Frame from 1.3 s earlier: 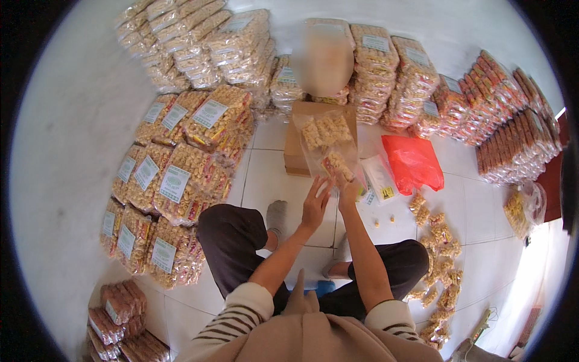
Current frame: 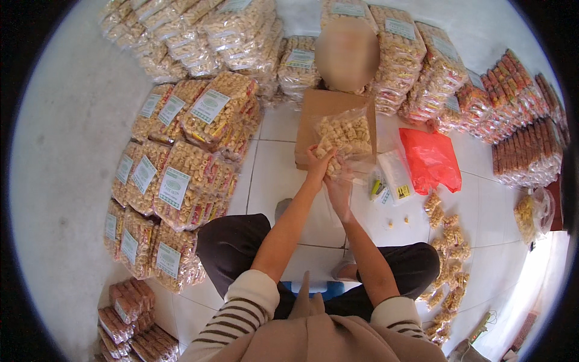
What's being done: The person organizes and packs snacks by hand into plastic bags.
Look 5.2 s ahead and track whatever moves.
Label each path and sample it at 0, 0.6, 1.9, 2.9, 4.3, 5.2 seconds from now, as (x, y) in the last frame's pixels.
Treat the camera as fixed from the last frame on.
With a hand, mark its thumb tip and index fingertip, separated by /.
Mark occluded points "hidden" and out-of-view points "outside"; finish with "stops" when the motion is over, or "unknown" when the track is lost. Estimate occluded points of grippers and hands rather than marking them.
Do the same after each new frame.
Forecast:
left hand: (335, 149)/(317, 144) (332, 153)/(319, 147) (337, 160)/(312, 143) (327, 157)/(319, 156) (345, 122)/(337, 111) (352, 129)/(355, 111)
right hand: (323, 173)/(336, 155) (336, 155)/(341, 154) (327, 168)/(340, 152) (330, 167)/(330, 162) (335, 168)/(338, 167) (358, 149)/(372, 145)

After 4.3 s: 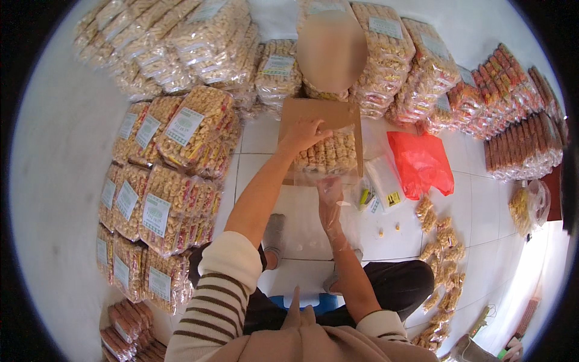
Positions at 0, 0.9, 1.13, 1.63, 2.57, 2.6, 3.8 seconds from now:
clear plastic bag of snack packets: (327, 154) (333, 154) (331, 154) (330, 153) (325, 146) (326, 145) (315, 143)
left hand: (330, 132)/(322, 119) (338, 139)/(341, 119) (336, 139)/(341, 121) (349, 150)/(356, 136) (339, 154)/(351, 140) (340, 153)/(351, 138) (407, 220)/(403, 207)
right hand: (320, 182)/(324, 180) (345, 160)/(360, 154) (343, 155)/(356, 149) (344, 169)/(354, 157) (317, 177)/(317, 164) (317, 178)/(317, 164) (410, 231)/(422, 217)

